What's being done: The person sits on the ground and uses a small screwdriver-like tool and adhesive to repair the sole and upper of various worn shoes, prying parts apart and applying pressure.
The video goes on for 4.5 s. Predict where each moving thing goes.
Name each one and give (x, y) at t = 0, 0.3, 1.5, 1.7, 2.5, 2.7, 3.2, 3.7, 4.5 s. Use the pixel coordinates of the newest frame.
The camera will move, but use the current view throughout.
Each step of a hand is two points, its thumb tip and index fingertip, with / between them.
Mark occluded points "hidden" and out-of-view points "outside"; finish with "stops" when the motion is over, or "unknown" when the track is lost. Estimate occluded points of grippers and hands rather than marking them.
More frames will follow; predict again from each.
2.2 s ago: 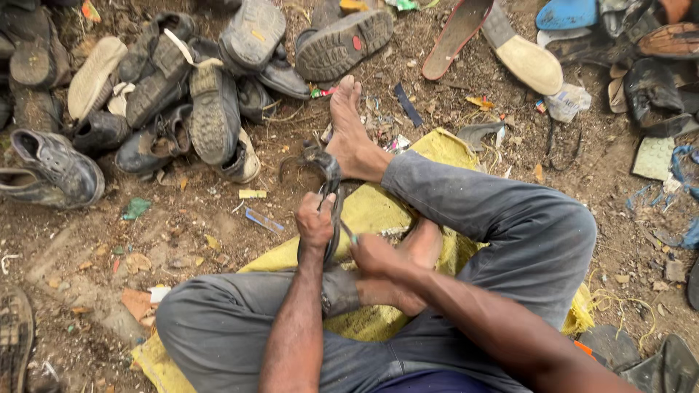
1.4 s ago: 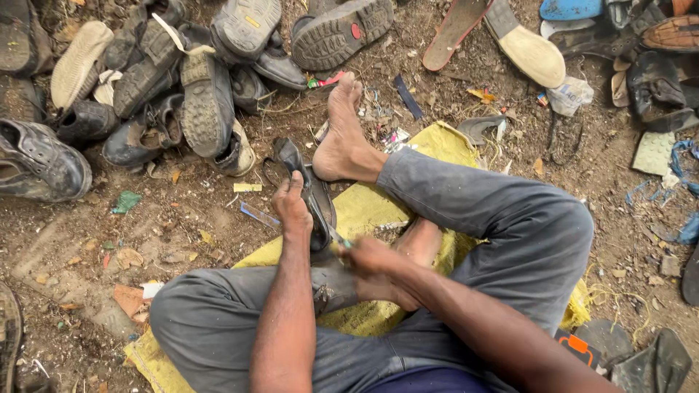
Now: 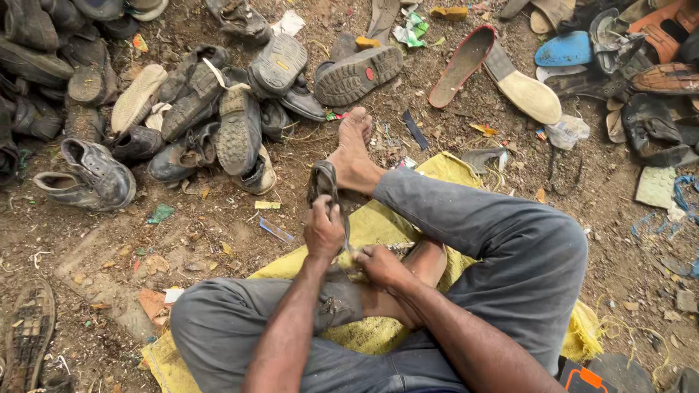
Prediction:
knife with teal handle: (353, 250) hidden hidden hidden (363, 232) (359, 240) (362, 238) (371, 229) (368, 210)
black strapped sandal: (325, 199) (327, 200) (310, 212) (313, 216) (321, 211) (309, 211) (314, 214) (321, 214) (321, 204)
dark grey insole: hidden hidden hidden hidden hidden hidden hidden (278, 209) (500, 131)
left hand: (342, 210)/(332, 198) (343, 204)/(322, 193) (315, 227)/(304, 235) (311, 228)/(302, 239) (299, 224)/(288, 225) (329, 230)/(315, 219) (345, 245)/(323, 229) (247, 224)/(242, 232) (316, 218)/(303, 230)
right hand: (354, 252)/(355, 262) (359, 241)/(365, 253) (328, 223)/(322, 214) (337, 241)/(331, 234) (375, 249)/(367, 236) (367, 248)/(362, 237) (368, 245)/(364, 233) (378, 238)/(375, 228) (375, 219)/(371, 206)

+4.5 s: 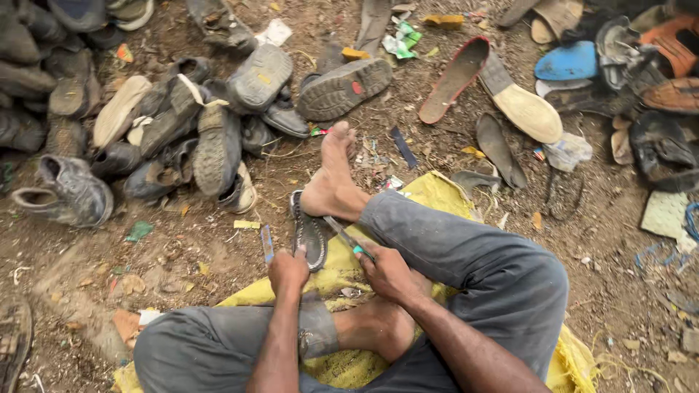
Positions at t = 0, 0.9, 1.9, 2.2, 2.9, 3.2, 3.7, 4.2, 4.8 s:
knife with teal handle: (351, 242) (331, 250) (352, 262) (338, 279) (300, 286) (282, 265) (298, 299) (301, 301) (340, 316)
beige canvas shoe: (240, 191) (235, 194) (287, 224) (277, 218) (272, 225) (278, 223) (281, 227) (286, 218) (303, 222)
left hand: (303, 246)/(291, 257) (227, 197)/(214, 193) (291, 268)/(292, 275) (275, 257)/(274, 264) (264, 270)/(270, 271) (263, 268)/(267, 269) (272, 268)/(271, 270) (282, 251)/(283, 255) (325, 269)/(328, 272)
right hand: (358, 253)/(355, 238) (338, 257)/(336, 242) (368, 280)/(364, 258) (349, 291)/(352, 276) (310, 296)/(317, 291) (291, 275)/(300, 270) (307, 298)/(317, 306) (308, 313)/(310, 322) (337, 307)/(333, 316)

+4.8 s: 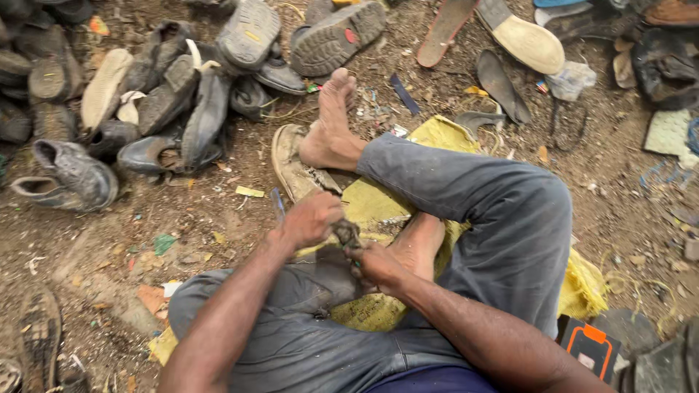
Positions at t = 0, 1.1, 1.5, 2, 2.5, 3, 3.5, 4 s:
knife with teal handle: (353, 260) (355, 243) (373, 212) (337, 227) stops
beige canvas shoe: (308, 175) (312, 170) (317, 172) (312, 183) (307, 209) (288, 215) (302, 219) (336, 180)
left hand: (334, 218)/(337, 221) (323, 169)/(320, 161) (304, 168)/(301, 157) (284, 147)/(293, 152) (166, 128)/(176, 132) (240, 163)/(193, 142) (245, 165)/(239, 170) (259, 147)/(246, 159)
right hand: (348, 254)/(345, 263) (353, 262)/(354, 277) (365, 238)/(377, 218) (329, 221)/(350, 188) (353, 229)/(357, 198) (339, 195)/(338, 180) (351, 204)/(348, 196) (401, 173)/(392, 154)

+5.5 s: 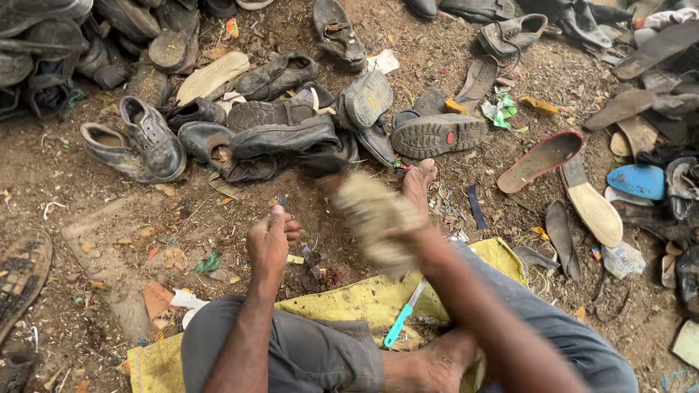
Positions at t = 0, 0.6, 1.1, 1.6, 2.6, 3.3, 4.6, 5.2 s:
knife with teal handle: (406, 310) (411, 302) (422, 277) (439, 326) (382, 275) (384, 298) (365, 321) (468, 318)
black lace-up shoe: (284, 139) (294, 132) (349, 246) (358, 256) (369, 258) (370, 258) (365, 261) (392, 264)
left hand: (278, 210)/(289, 217) (272, 137)/(271, 115) (367, 271)/(351, 280) (335, 265)/(330, 266) (364, 276)/(362, 278) (361, 259)/(358, 269) (344, 265)/(345, 259) (387, 307)/(385, 305)
right hand: (359, 229)/(375, 218) (408, 318)/(398, 291) (423, 299)/(419, 287) (441, 325)/(422, 312) (385, 293)/(384, 280) (382, 316)/(384, 311) (360, 334)/(356, 342) (444, 311)/(439, 318)

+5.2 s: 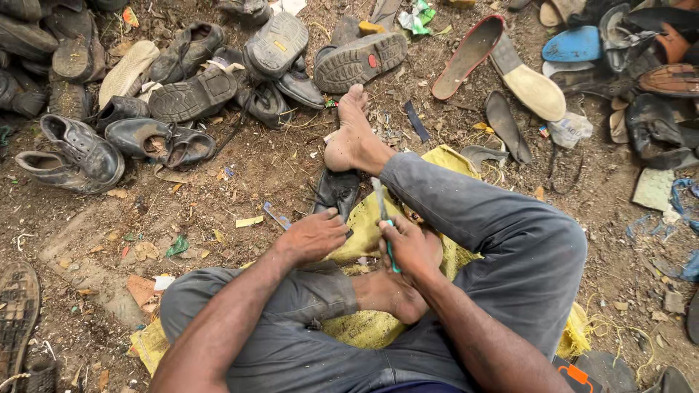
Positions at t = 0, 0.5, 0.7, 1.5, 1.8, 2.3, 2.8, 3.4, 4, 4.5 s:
knife with teal handle: (386, 222) (400, 218) (399, 219) (344, 227) (342, 230) (339, 234) (356, 234) (350, 210) (334, 237) (319, 244)
black lace-up shoe: (335, 200) (320, 190) (314, 183) (309, 177) (310, 179) (312, 179) (320, 183) (301, 199) stops
left hand: (334, 239)/(333, 238) (349, 231)/(350, 228) (350, 220)/(351, 220) (340, 199)/(333, 198) (340, 196)/(335, 198) (315, 182)/(322, 181) (323, 211)/(335, 202) (340, 195)/(336, 190) (318, 178)/(312, 178) (293, 172)/(295, 172)
right hand: (378, 224)/(376, 233) (396, 220)/(388, 221) (397, 225)/(389, 226) (341, 227)/(344, 229) (340, 221)/(346, 222) (341, 234)/(342, 237) (354, 239)/(356, 248) (347, 210)/(354, 217) (334, 242)/(341, 249) (320, 253)/(325, 261)

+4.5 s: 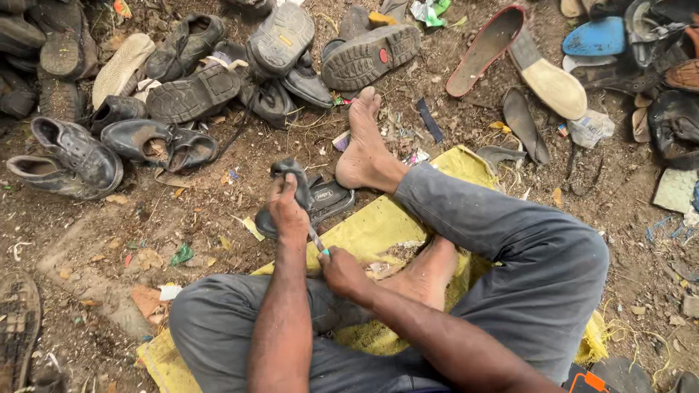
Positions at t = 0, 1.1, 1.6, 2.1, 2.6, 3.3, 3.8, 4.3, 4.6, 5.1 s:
knife with teal handle: (321, 247) (344, 259) (335, 287) (340, 220) (565, 126) (342, 190) (332, 196) (320, 203) (319, 256) (373, 250)
black lace-up shoe: (303, 204) (336, 203) (332, 216) (307, 219) (326, 216) (321, 217) (313, 221) (298, 218) (257, 251) (58, 287)
left hand: (293, 175)/(294, 174) (333, 192)/(334, 195) (289, 176)/(308, 183) (270, 209)/(247, 195) (320, 199)/(310, 203) (317, 186)/(306, 199) (314, 189)/(302, 205) (284, 190)/(275, 205) (245, 219)/(239, 237) outside/(9, 301)
right hand: (323, 256)/(328, 263) (338, 258)/(342, 270) (333, 302)/(336, 313) (328, 235)/(339, 236) (505, 151)/(492, 138) (343, 191)/(350, 201) (333, 197)/(341, 202) (320, 213)/(329, 219) (329, 265)/(334, 267) (384, 261)/(393, 267)

